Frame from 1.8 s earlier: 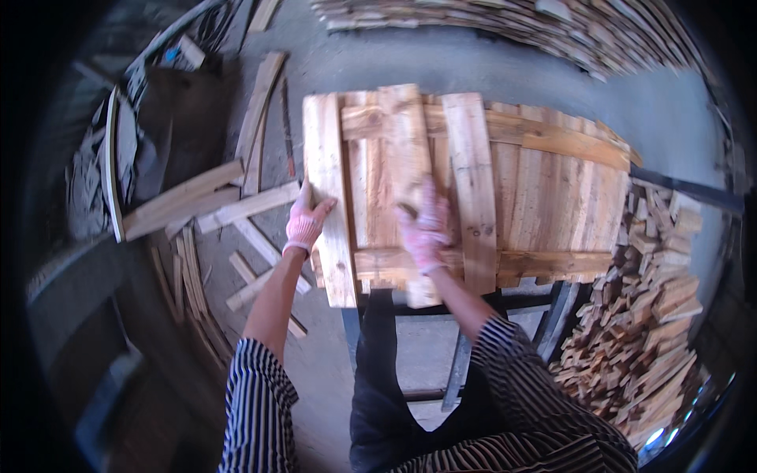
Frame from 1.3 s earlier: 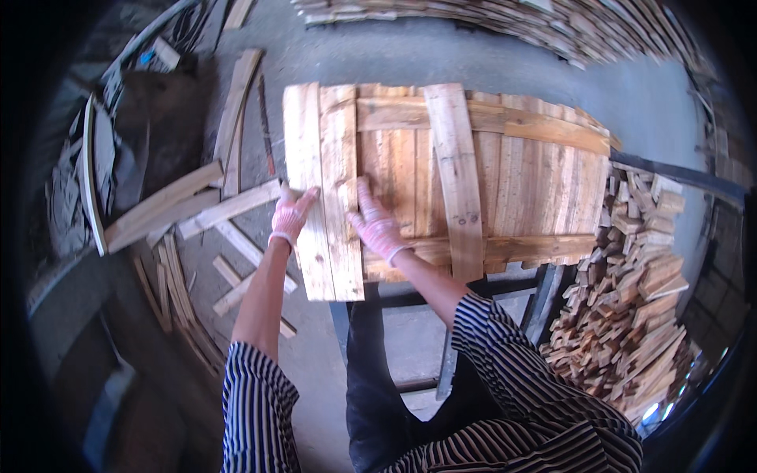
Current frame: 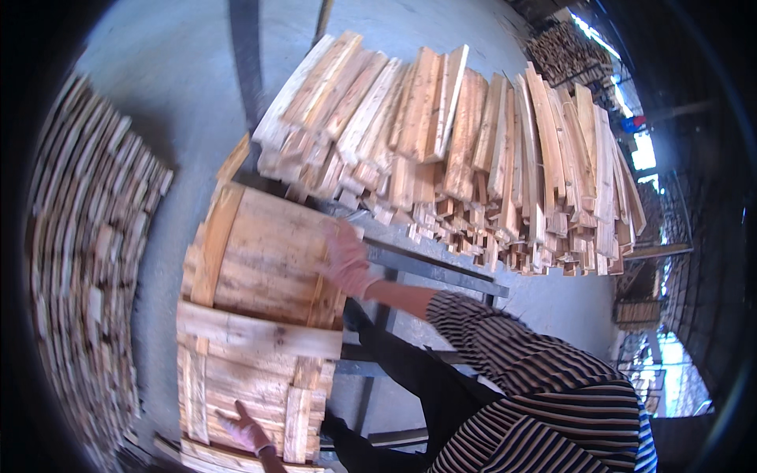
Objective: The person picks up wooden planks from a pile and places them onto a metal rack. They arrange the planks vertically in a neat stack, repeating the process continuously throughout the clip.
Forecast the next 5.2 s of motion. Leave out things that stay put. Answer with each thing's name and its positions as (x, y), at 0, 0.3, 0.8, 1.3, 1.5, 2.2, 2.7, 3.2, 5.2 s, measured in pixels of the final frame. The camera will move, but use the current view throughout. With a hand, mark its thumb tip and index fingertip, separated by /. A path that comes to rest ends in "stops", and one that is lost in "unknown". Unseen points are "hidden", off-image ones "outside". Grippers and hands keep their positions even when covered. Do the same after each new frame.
greyish plank with a dark knot: (260, 333) (260, 333) (260, 333) (260, 333) (260, 333) (260, 333) (260, 333) (263, 313) (265, 330)
orange-tan wooden plank: (416, 104) (416, 104) (416, 118) (332, 262) (279, 376) (241, 432) (247, 442) stops
golden-brown wooden plank: hidden hidden hidden (319, 266) (254, 383) (276, 458) (243, 415) (250, 425) (250, 425)
left hand: (238, 399)/(219, 407) (357, 203)/(335, 193) (419, 155)/(400, 154) (348, 342)/(312, 326) (268, 388)/(244, 389) (245, 468)/(246, 457) outside/(240, 471) (234, 461)/outside (364, 160)/(343, 148)
right hand: (321, 261)/(330, 217) (416, 151)/(439, 122) (420, 156)/(441, 143) (324, 305)/(316, 276) (298, 419)/(273, 373) (255, 463)/(237, 431) (247, 444)/(226, 413) (256, 356)/(249, 323) (378, 206)/(406, 178)

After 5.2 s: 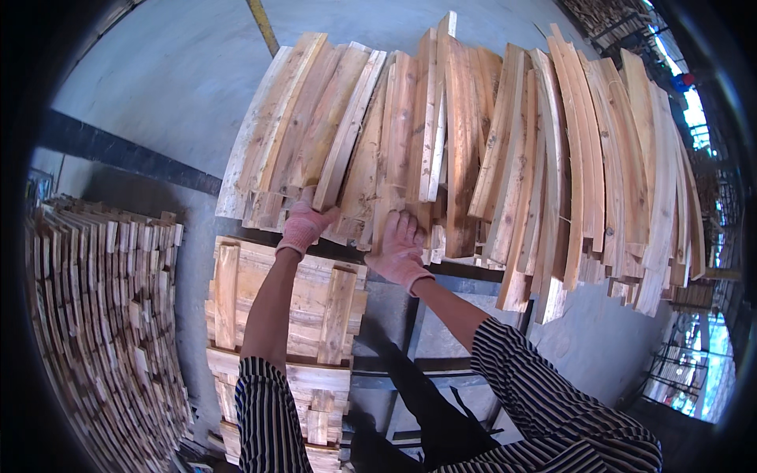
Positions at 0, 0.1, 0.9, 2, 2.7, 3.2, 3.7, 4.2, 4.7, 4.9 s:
greyish plank with a dark knot: (284, 371) (284, 371) (284, 371) (284, 371) (284, 371) (280, 359) (279, 304) stops
whitish wooden plank: (348, 130) (354, 134) (275, 422) (281, 426) stops
pale grey wooden plank: hidden hidden (260, 418) (257, 414) (275, 418) stops
cream wooden plank: hidden hidden hidden hidden hidden hidden (270, 120) (260, 117) (317, 152) (313, 209)
white-faced wooden plank: (247, 130) (247, 130) (247, 130) (247, 130) (247, 130) (247, 130) (247, 130) (232, 140) (298, 152) (295, 218)
left hand: (337, 207)/(318, 190) (323, 217)/(301, 194) (277, 429)/(273, 413) (298, 442)/(261, 440) (303, 444)/(265, 442) (304, 444)/(263, 439) (274, 387)/(244, 381) (224, 203)/(226, 202) (339, 295)/(321, 252) (298, 267)/(284, 250)
right hand: (366, 254)/(396, 212) (360, 261)/(385, 214) (317, 452)/(299, 411) (282, 431)/(262, 413) (284, 420)/(273, 404) (289, 380)/(270, 353) (281, 309)/(272, 276) (245, 156)/(287, 132) (305, 224)/(315, 206) (336, 319)/(340, 262)

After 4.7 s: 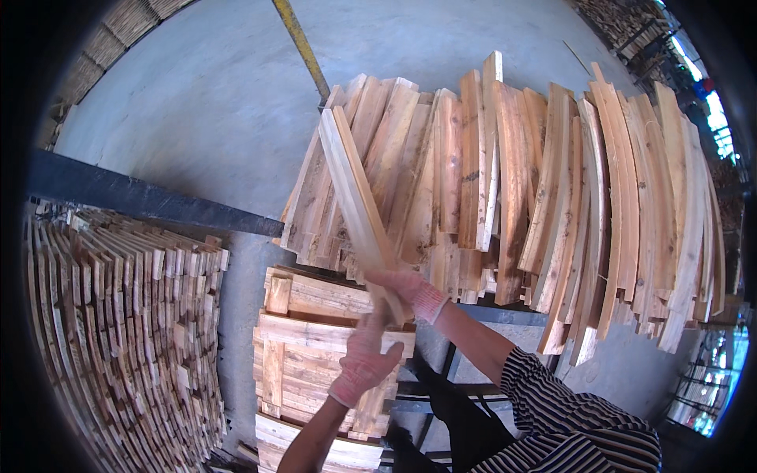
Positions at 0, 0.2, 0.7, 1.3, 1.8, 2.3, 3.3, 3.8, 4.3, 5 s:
cream wooden plank: (371, 207) (368, 261) (342, 408) (304, 426) (323, 426) stops
white-faced wooden plank: (352, 207) (349, 272) (322, 431) (310, 472) outside (261, 471) stops
pinkish-brown wooden plank: hidden hidden hidden hidden hidden hidden (386, 152) (364, 154) (412, 235) (411, 231)
left hand: (392, 341)/(376, 303) (356, 317)/(338, 296) (310, 412)/(317, 400) (295, 459)/(301, 446) outside/(318, 471) outside/(342, 466) (364, 225)/(321, 209) (365, 228)/(337, 204) (378, 280)/(348, 250) (396, 318)/(380, 302)
right hand: (363, 278)/(367, 256) (388, 362)/(391, 308) (344, 434)/(331, 402) (320, 450)/(304, 431) (285, 466)/(269, 464) (305, 423)/(285, 411) (390, 259)/(408, 219) (383, 261)/(402, 219) (398, 249)/(394, 240) (408, 248)/(392, 250)

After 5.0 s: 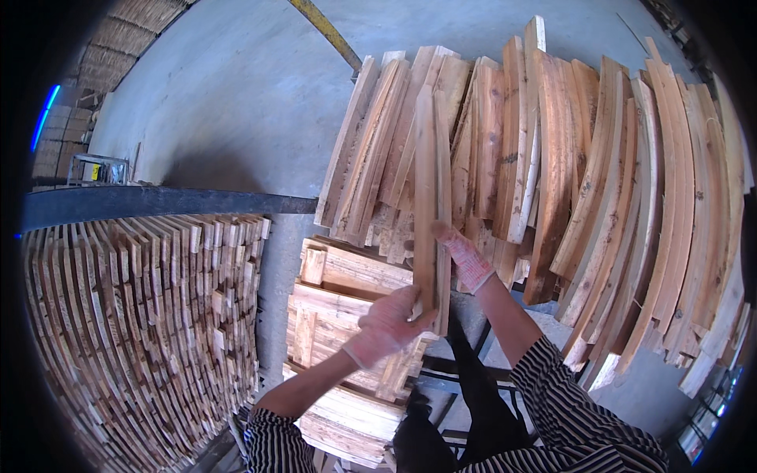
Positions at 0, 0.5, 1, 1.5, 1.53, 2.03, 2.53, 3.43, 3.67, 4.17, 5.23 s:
greyish plank with a dark knot: (349, 310) (349, 310) (349, 310) (349, 310) (349, 310) (349, 310) (349, 310) (349, 310) (349, 310) (353, 316) (346, 351)
pinkish-brown wooden plank: (442, 213) (448, 210) (407, 312) (357, 407) (355, 412) (325, 462) (324, 376) (331, 379) stops
light brown wooden plank: (425, 201) (429, 208) (394, 309) (345, 411) (343, 415) (316, 466) (333, 431) (324, 360) (339, 367) stops
brown wooden plank: (344, 140) (357, 130) (375, 348) (320, 447) (317, 451) outside (317, 448) (340, 411) (321, 391) (336, 352) (375, 437)
left hand: (421, 302)/(408, 283) (346, 196)/(335, 184) (409, 406)/(384, 365) (296, 434)/(280, 413) (293, 439)/(277, 421) outside/(308, 464) (307, 435)/(317, 418) (313, 404)/(323, 390) (314, 387)/(326, 376) (362, 383)/(325, 371) (388, 466)/(385, 472)
right hand: (441, 229)/(428, 227) (436, 227)/(426, 223) (410, 370)/(403, 357) (352, 427)/(344, 400) (345, 431)/(335, 404) (336, 467)/(316, 446) (334, 393)/(329, 371) (338, 382)/(326, 363) (337, 406)/(332, 381) (347, 342)/(337, 323) (372, 442)/(366, 446)

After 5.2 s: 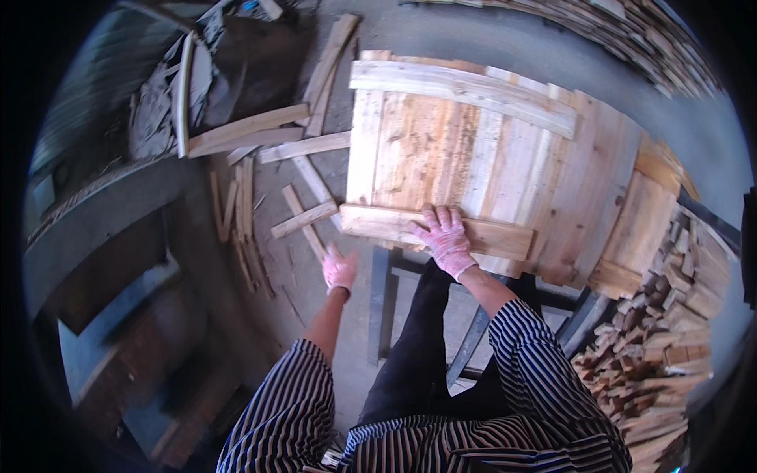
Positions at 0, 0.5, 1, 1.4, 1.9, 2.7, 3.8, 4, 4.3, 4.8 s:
white-faced wooden plank: (467, 90) (480, 94) (477, 103) (552, 123) stops
brown wooden plank: (435, 231) (437, 240) (448, 248) hidden hidden (442, 242) stops
reddish-brown wooden plank: hidden hidden (698, 350) (698, 350) (696, 363) (645, 235) (618, 213) stops
tan plank with a pale edge: hidden hidden (698, 365) (698, 365) (695, 375) (619, 238) (625, 221) (637, 229) (636, 220) (636, 220)
pinkish wooden plank: hidden hidden hidden hidden (693, 229) (693, 229) (693, 229) (695, 220) (701, 227) (622, 241)
left hand: (355, 251)/(333, 245) (451, 121)/(460, 66) (432, 110)/(430, 68) (542, 232)/(541, 188) (650, 319)/(651, 292) (617, 221)/(609, 218) (666, 248)/(676, 212) (678, 256)/(703, 233) (692, 266)/(698, 250) (639, 277)/(634, 249)
right hand: (430, 232)/(410, 221) (419, 242)/(404, 227) (439, 260)/(456, 234) (656, 317)/(670, 332) (674, 355)/(669, 366) (622, 255)/(636, 234) (618, 228)/(631, 219) (623, 252)/(635, 243) (668, 287)/(670, 280) (647, 277)/(646, 263)

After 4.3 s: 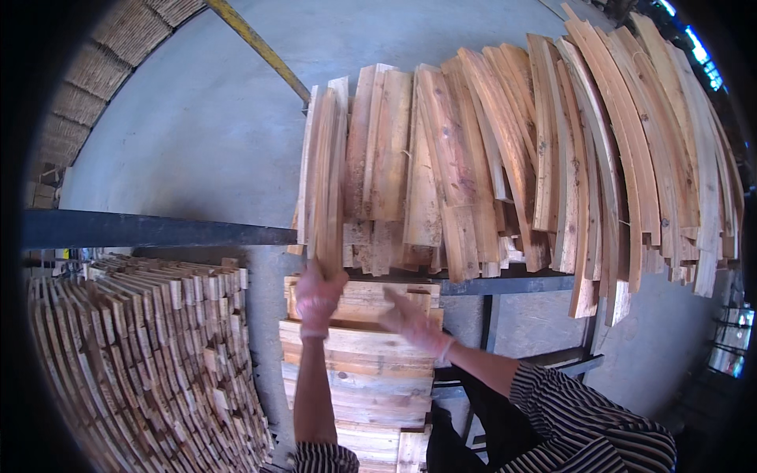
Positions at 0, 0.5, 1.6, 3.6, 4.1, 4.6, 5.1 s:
pinkish wooden plank: (328, 183) (378, 342) (349, 312) (358, 340) stops
yellowish wooden plank: hidden hidden hidden (382, 424) (322, 381) (305, 363) (296, 386)
peach-coloured wooden plank: hidden hidden hidden (377, 406) (324, 464) (316, 440) (330, 438)
left hand: (346, 277)/(327, 271) (378, 387)/(367, 371) (339, 358)/(315, 347) (361, 418)/(369, 397) (337, 456)/(317, 461) (328, 443)/(307, 442) (331, 442)/(325, 435)
right hand: (382, 323)/(384, 290) (372, 385)/(378, 339) (341, 358)/(327, 329) (378, 424)/(366, 389) (345, 373)/(315, 357) (320, 344)/(297, 345) (343, 425)/(333, 419)

